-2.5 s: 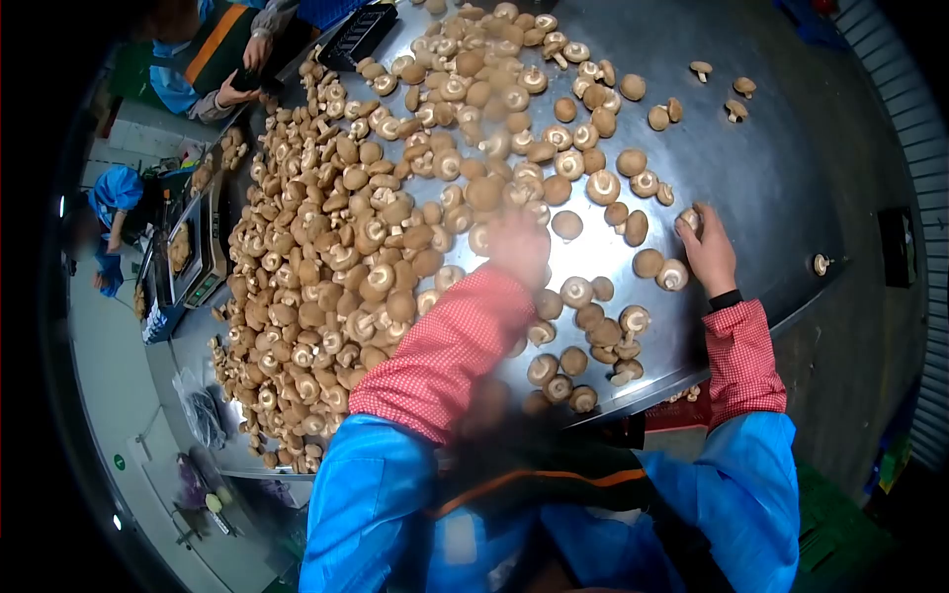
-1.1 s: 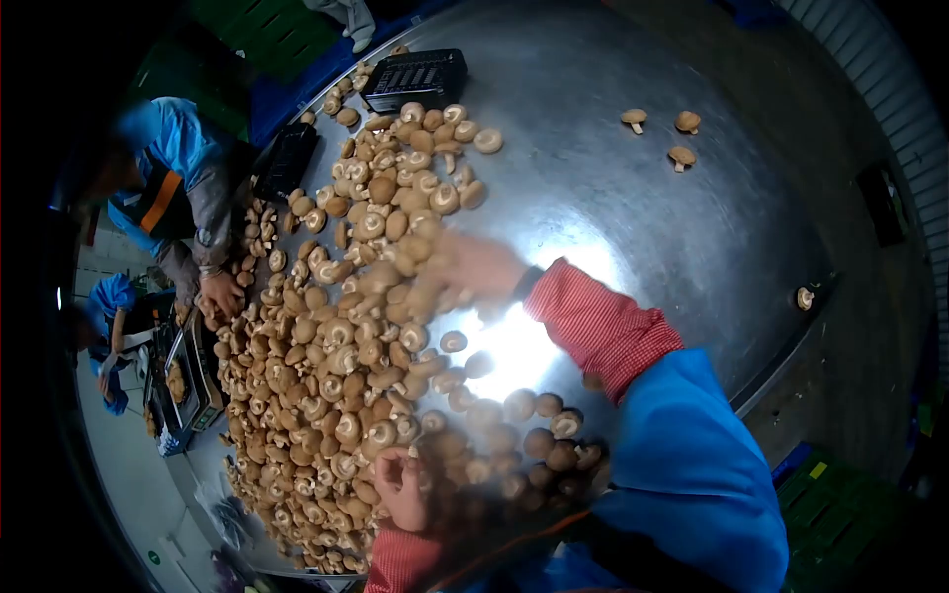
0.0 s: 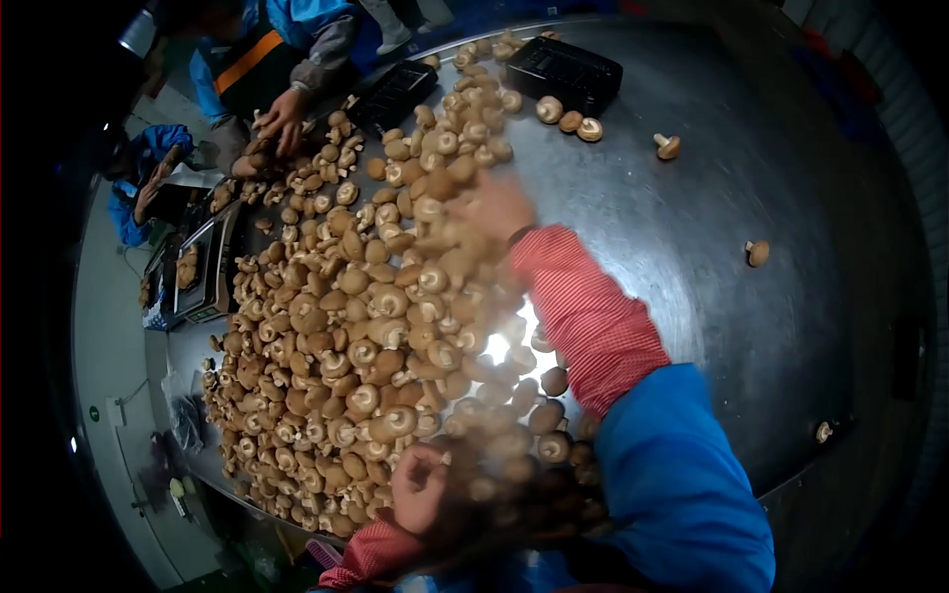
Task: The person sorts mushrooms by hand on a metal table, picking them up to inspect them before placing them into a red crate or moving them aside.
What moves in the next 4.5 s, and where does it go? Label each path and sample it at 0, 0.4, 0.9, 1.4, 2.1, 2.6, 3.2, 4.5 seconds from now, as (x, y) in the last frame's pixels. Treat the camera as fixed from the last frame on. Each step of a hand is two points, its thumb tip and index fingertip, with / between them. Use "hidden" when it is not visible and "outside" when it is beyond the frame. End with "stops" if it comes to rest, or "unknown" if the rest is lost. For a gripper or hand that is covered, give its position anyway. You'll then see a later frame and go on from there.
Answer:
pile of brown mushrooms: (363, 319) (346, 331) (343, 367) (344, 367) (336, 370) (336, 370) (337, 384) (339, 412)
brown mushroom with white underside: hidden hidden hidden hidden (336, 354) (371, 489) (366, 539) (528, 579)
left hand: (443, 467)/(439, 461) (421, 483)/(415, 478) (394, 518)/(385, 514) (369, 522)/(363, 517) (360, 532)/(355, 529) (358, 524)/(347, 513) (258, 435)/(253, 423) (385, 528)/(383, 509)
right hand: (450, 211)/(479, 170) (368, 388)/(348, 349) (401, 418)/(391, 391) (399, 380)/(402, 331) (349, 390)/(341, 372) (366, 482)/(369, 473) (356, 528)/(361, 535) (515, 581)/(535, 578)

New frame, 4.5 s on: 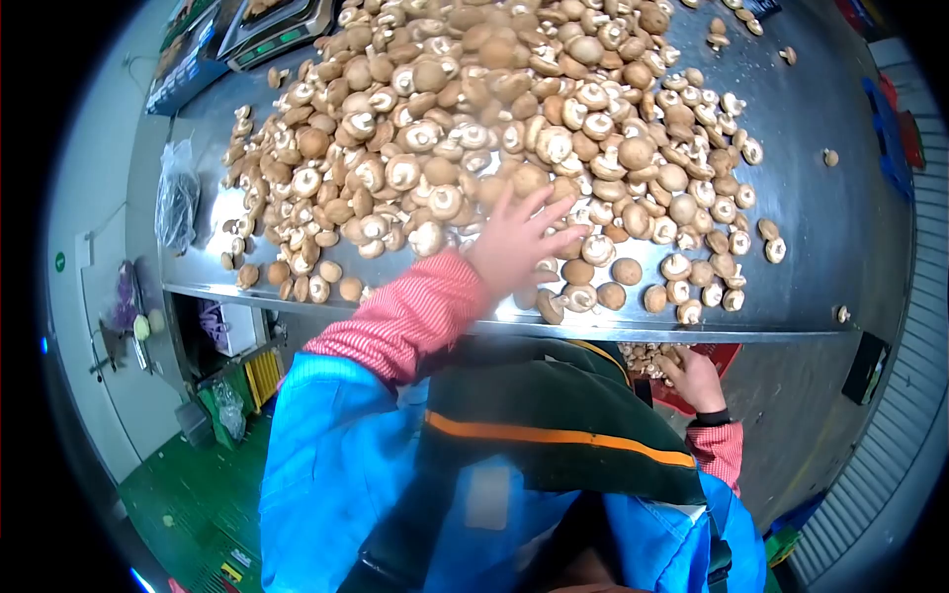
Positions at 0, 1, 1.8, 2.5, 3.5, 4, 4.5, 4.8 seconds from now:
pile of brown mushrooms: (489, 133) (481, 117) (439, 138) (411, 144) (472, 135) (508, 121) (508, 121) (534, 89)
brown mushroom with white stem: hidden hidden (444, 210) (493, 294) (603, 343) (611, 350) hidden hidden
round brown mushroom: hidden hidden hidden (450, 266) (599, 329) (614, 319) hidden hidden
left hand: (552, 268)/(578, 229) (339, 194)/(321, 158) (348, 242)/(335, 223) (457, 284)/(443, 247) (502, 184)/(514, 170) (602, 329)/(615, 304) (646, 301)/(675, 274) (641, 243)/(678, 205)
right hand: (660, 359)/(672, 360) (641, 334)/(653, 333) (441, 220)/(452, 180) (475, 258)/(466, 254) (596, 334)/(587, 329) (616, 326)/(598, 297) (711, 372)/(734, 364) (716, 290)/(754, 280)

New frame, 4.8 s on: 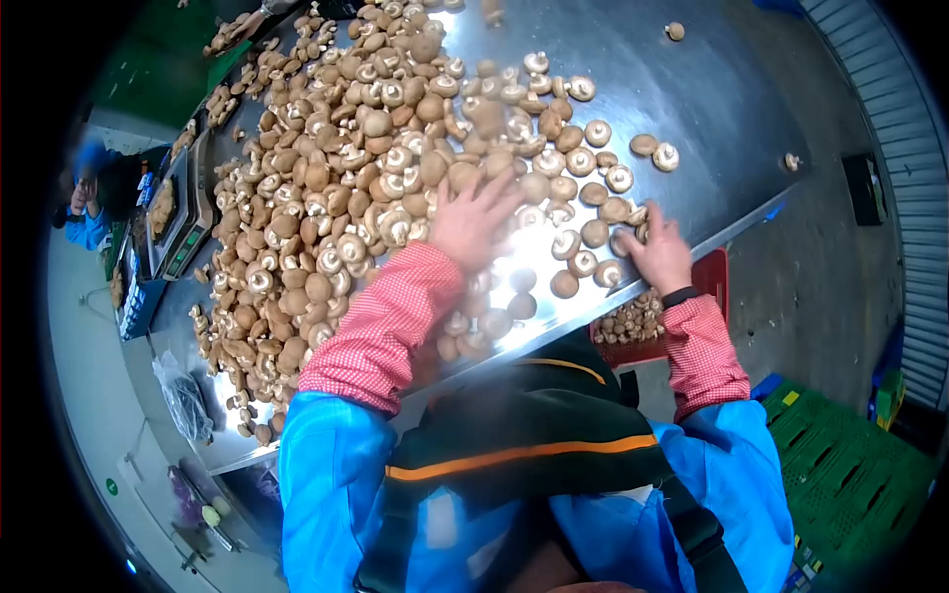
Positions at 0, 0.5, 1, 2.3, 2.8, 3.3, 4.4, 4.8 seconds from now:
pile of brown mushrooms: (356, 185) (355, 202) (358, 190) (337, 196) (334, 195) (301, 214) (316, 231) (307, 255)
left hand: (511, 248)/(520, 193) (367, 193)/(342, 171) (359, 217)/(341, 185) (371, 252)/(372, 210) (292, 221)/(270, 191) (252, 296)/(216, 278) (332, 316)/(318, 287) (344, 360)/(317, 335)
right hand: (620, 237)/(655, 202) (425, 230)/(441, 165) (654, 158)/(669, 133) (444, 129)/(467, 106) (303, 156)/(336, 122) (305, 261)/(288, 203) (351, 312)/(334, 264) (560, 228)/(574, 182)

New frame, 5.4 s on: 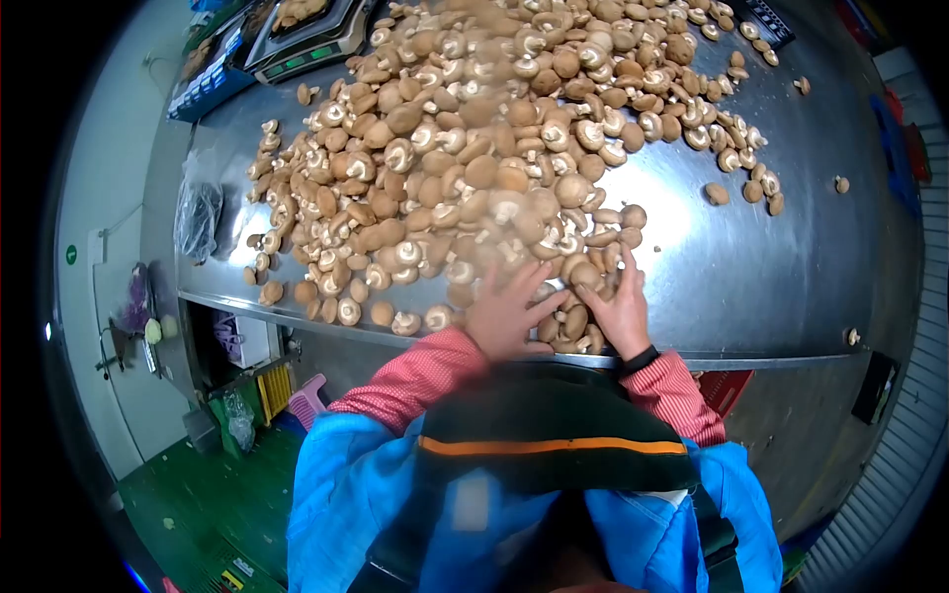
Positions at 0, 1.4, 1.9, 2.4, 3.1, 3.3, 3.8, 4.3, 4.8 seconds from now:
shiitake mushroom with white underside: hidden hidden hidden (404, 225) (418, 257) (427, 263) (517, 288) (666, 424) hidden
small shiitake mushroom: hidden hidden hidden hidden (617, 134) (613, 134) (615, 206) (688, 413) (689, 439)
left hand: (547, 345)/(565, 291) (515, 248)/(539, 231) (487, 219)/(485, 193) (395, 239)/(391, 222) (406, 266)/(399, 247) (423, 275)/(415, 255) (506, 306)/(502, 278) (656, 430)/(670, 409) (655, 435)/(661, 420)
right hand: (578, 289)/(625, 243) (625, 192)/(625, 187) (616, 200)/(624, 185) (610, 177)/(615, 171) (615, 149)/(614, 150) (607, 155)/(608, 153) (620, 218)/(623, 211) (686, 416)/(682, 407) (679, 434)/(678, 439)

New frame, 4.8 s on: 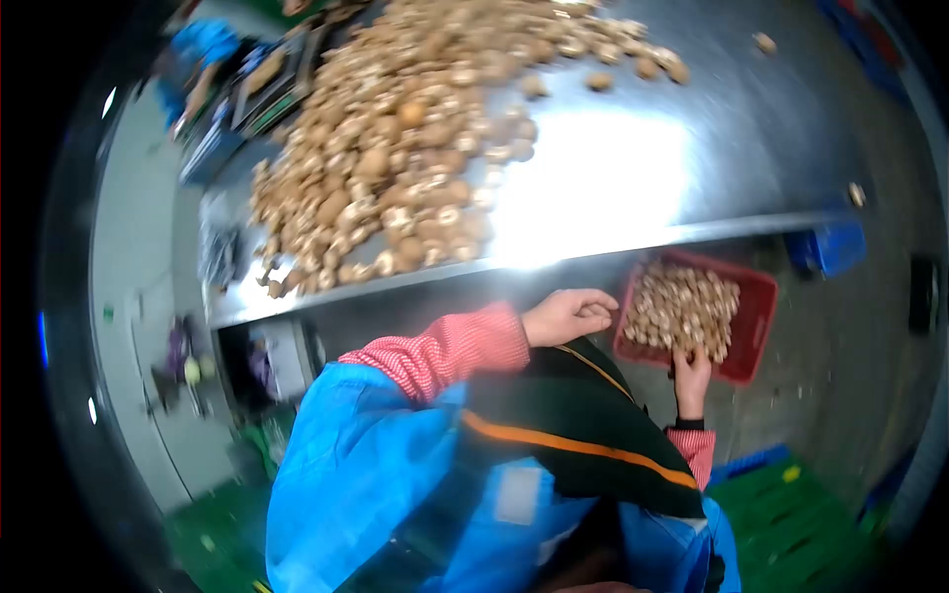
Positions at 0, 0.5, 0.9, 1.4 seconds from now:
small shiitake mushroom: (688, 351) (650, 322) (584, 308) hidden
tan shiitake mushroom: hidden (321, 190) (311, 199) (370, 208)
left hand: (606, 322)/(614, 308) (327, 202)/(310, 185) (309, 209)/(305, 195) (365, 223)/(356, 206)
right hand: (674, 347)/(676, 354) (637, 324)/(644, 318) (575, 310)/(581, 302) (511, 282)/(519, 271)

